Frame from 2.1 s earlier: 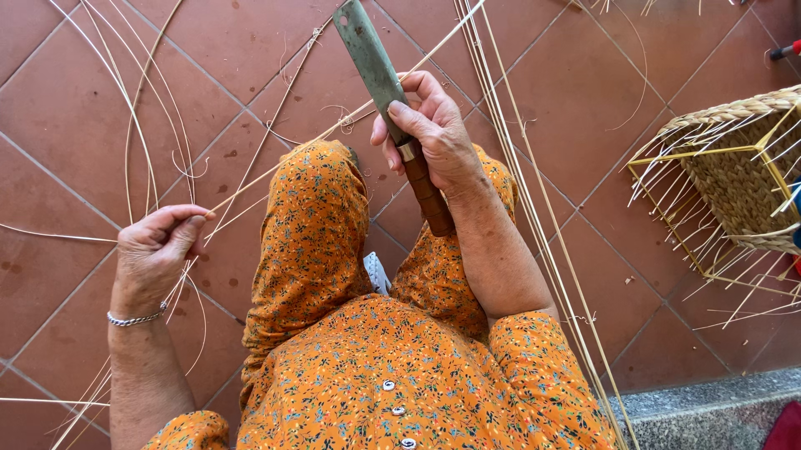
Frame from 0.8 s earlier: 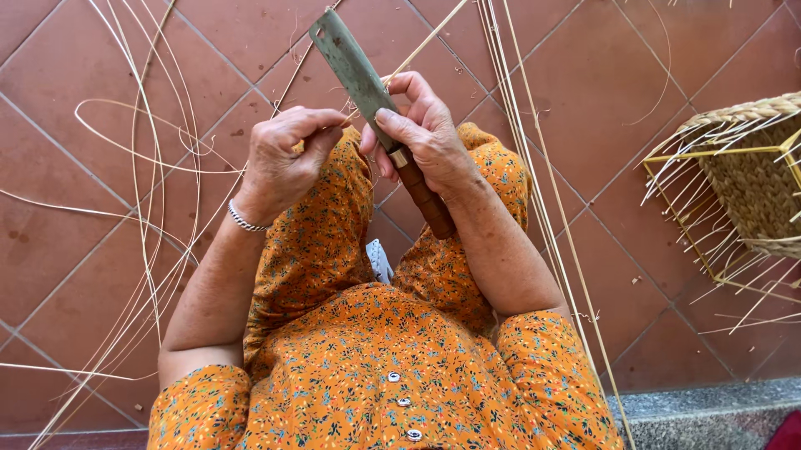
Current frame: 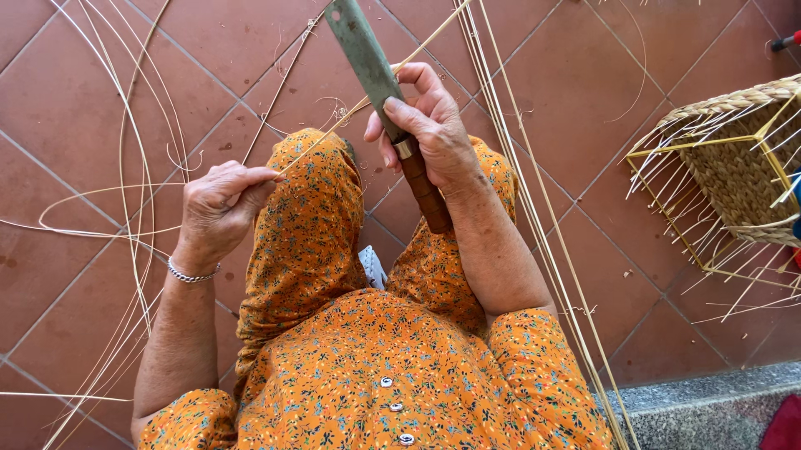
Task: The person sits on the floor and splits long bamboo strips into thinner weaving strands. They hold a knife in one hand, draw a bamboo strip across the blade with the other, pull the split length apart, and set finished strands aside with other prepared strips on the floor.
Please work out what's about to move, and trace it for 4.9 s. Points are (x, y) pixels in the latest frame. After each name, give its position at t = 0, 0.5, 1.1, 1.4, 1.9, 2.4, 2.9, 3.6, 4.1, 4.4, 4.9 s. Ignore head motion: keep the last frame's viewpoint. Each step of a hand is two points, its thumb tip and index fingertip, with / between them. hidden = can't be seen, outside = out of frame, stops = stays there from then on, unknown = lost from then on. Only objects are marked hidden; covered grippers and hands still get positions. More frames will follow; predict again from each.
knife with wooden handle: (394, 117) (413, 110) (480, 89) (420, 100) (353, 149) (375, 137) (402, 127) (444, 112) (423, 114) (364, 136) (479, 88)
thin bamboo strip: (282, 172) (255, 192) (189, 199) (227, 131) (318, 136) (321, 136) (299, 159) (243, 190) (252, 123) (323, 108) (312, 124)
left hand: (276, 187)/(275, 174) (246, 207)/(248, 195) (184, 211)/(187, 200) (217, 151)/(228, 142) (306, 146)/(323, 152) (317, 150)/(317, 139) (290, 172)/(289, 162) (228, 200)/(226, 191) (244, 137)/(246, 129) (316, 120)/(318, 108) (253, 211)/(269, 207)
right hand: (393, 99)/(393, 73) (412, 88)/(415, 65) (489, 57)/(492, 35) (422, 84)/(410, 49) (346, 134)/(333, 110) (368, 121)/(365, 100) (401, 109)/(399, 84) (448, 91)/(448, 68) (423, 96)/(415, 40) (361, 124)/(344, 75) (497, 41)/(502, 1)

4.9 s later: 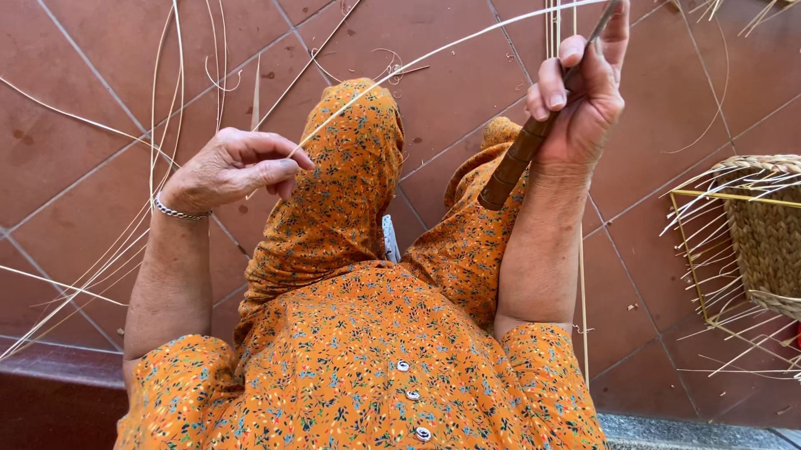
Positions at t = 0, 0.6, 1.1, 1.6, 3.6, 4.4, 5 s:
knife with wooden handle: (563, 90) (399, 138) (412, 127) (449, 107) (522, 48) (566, 33) (557, 42)
thin bamboo strip: (376, 85) (412, 59) (427, 60) (405, 96) (98, 272) (111, 309) (111, 309)
left hand: (292, 164)/(309, 163) (370, 122)/(378, 108) (357, 139)/(366, 128) (319, 172)/(329, 160) (82, 93)/(93, 91) unknown
right hand: (603, 43)/outside (397, 122)/(387, 94) (413, 109)/(412, 82) (450, 93)/(455, 60) (529, 12)/outside outside (565, 8)/outside

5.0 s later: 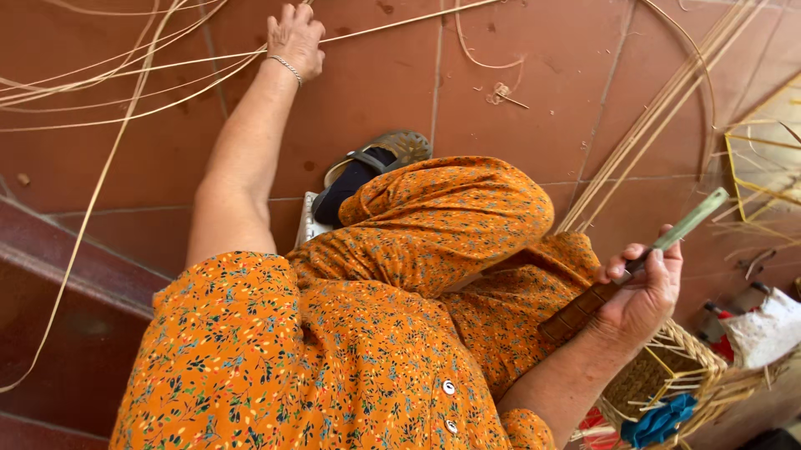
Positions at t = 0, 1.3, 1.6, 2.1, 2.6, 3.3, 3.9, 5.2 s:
knife with wooden handle: (635, 265) (582, 290) (565, 281) (516, 284) (523, 295) (548, 296) (557, 292) (541, 288)
wide bamboo strip: hidden (486, 251) (470, 256) (501, 265) (488, 274) (435, 282) (384, 251) (424, 262)
right hand: (658, 255)/(668, 235) (608, 294)/(619, 240) (586, 282)/(601, 242) (530, 284)/(527, 252) (538, 289)/(541, 272) (564, 293)/(568, 277) (577, 289)/(584, 276) (557, 283)/(563, 271)

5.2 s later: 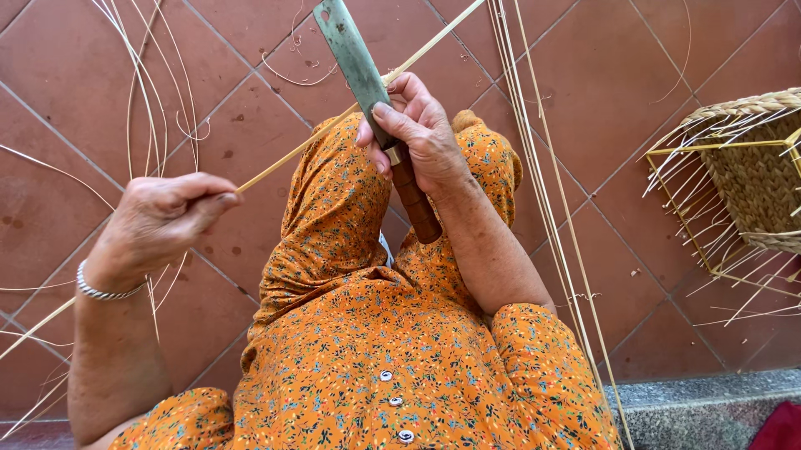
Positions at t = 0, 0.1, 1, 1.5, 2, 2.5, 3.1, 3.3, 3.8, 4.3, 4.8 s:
knife with wooden handle: (383, 125) (389, 120) (425, 108) (363, 141) (398, 122) (425, 115) (373, 148) (393, 141) (463, 132) (451, 171) (459, 209)
wide bamboo strip: (244, 186) (218, 200) (136, 191) (297, 145) (288, 147) (182, 185) (215, 229) (212, 225) (177, 255) (186, 240) (204, 171)
left hand: (232, 203)/(233, 195) (203, 217)/(208, 205) (75, 198)/(77, 219) (283, 154)/(274, 121) (281, 154)/(277, 151) (175, 189)/(174, 186) (345, 152)/(350, 119) (332, 149)/(329, 139) (315, 141)/(313, 143) (335, 131)/(340, 124) (349, 141)/(349, 143)
right hand: (380, 106)/(383, 92) (388, 100)/(390, 88) (425, 85)/(429, 71) (361, 120)/(364, 110) (395, 98)/(400, 88) (428, 93)/(432, 80) (371, 134)/(372, 119) (392, 123)/(393, 109) (464, 104)/(475, 53) (460, 138)/(433, 102) (488, 186)/(446, 155)

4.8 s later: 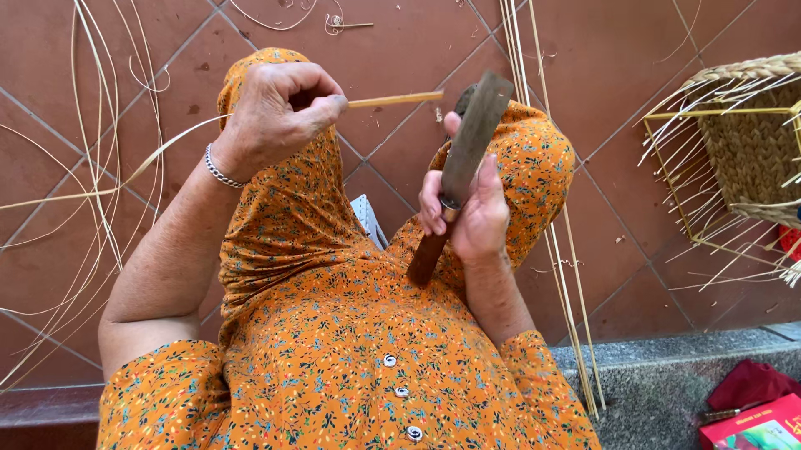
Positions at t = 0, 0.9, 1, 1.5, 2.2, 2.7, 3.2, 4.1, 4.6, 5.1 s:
knife with wooden handle: (458, 181) (452, 196) (449, 201) (444, 215) (439, 222) (436, 217) (454, 226) (452, 224) (426, 304) (473, 422)
wide bamboo strip: (175, 138) (205, 150) (207, 151) (212, 150) (219, 146) (220, 146) (238, 173) (231, 208) (279, 204) (325, 248)
left hand: (339, 104)/(339, 106) (410, 162)/(410, 148) (412, 171)/(410, 156) (409, 186)/(413, 172) (408, 193)/(410, 183) (412, 198)/(414, 175) (401, 200)/(400, 193) (382, 196)/(381, 202) (384, 281)/(381, 267) (387, 362)/(396, 343)
right hand: (491, 158)/(445, 122) (477, 195)/(438, 144) (474, 203)/(431, 154) (470, 215)/(422, 177) (464, 225)/(420, 185) (461, 222)/(431, 186) (478, 230)/(420, 190) (475, 225)/(413, 191) (464, 305)/(420, 329) (506, 407)/(436, 417)

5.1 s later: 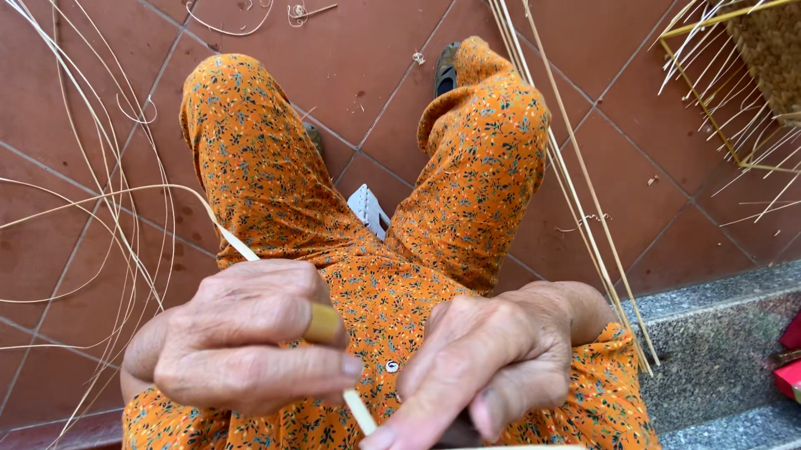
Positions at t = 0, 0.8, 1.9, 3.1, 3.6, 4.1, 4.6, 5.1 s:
knife with wooden handle: (461, 431) outside (353, 23) outside outside outside (381, 394) (560, 244)
wide bamboo strip: (238, 244) (323, 123) outside outside outside outside (253, 438) (203, 292)
left hand: (341, 371)/(350, 346) (310, 135)/(309, 130) (275, 15)/(277, 29) outside outside outside (240, 445)/(221, 410) (156, 229)/(109, 213)
right hand: (499, 409)/(416, 429) outside outside outside outside outside (418, 323)/(339, 365) (555, 266)/(404, 331)

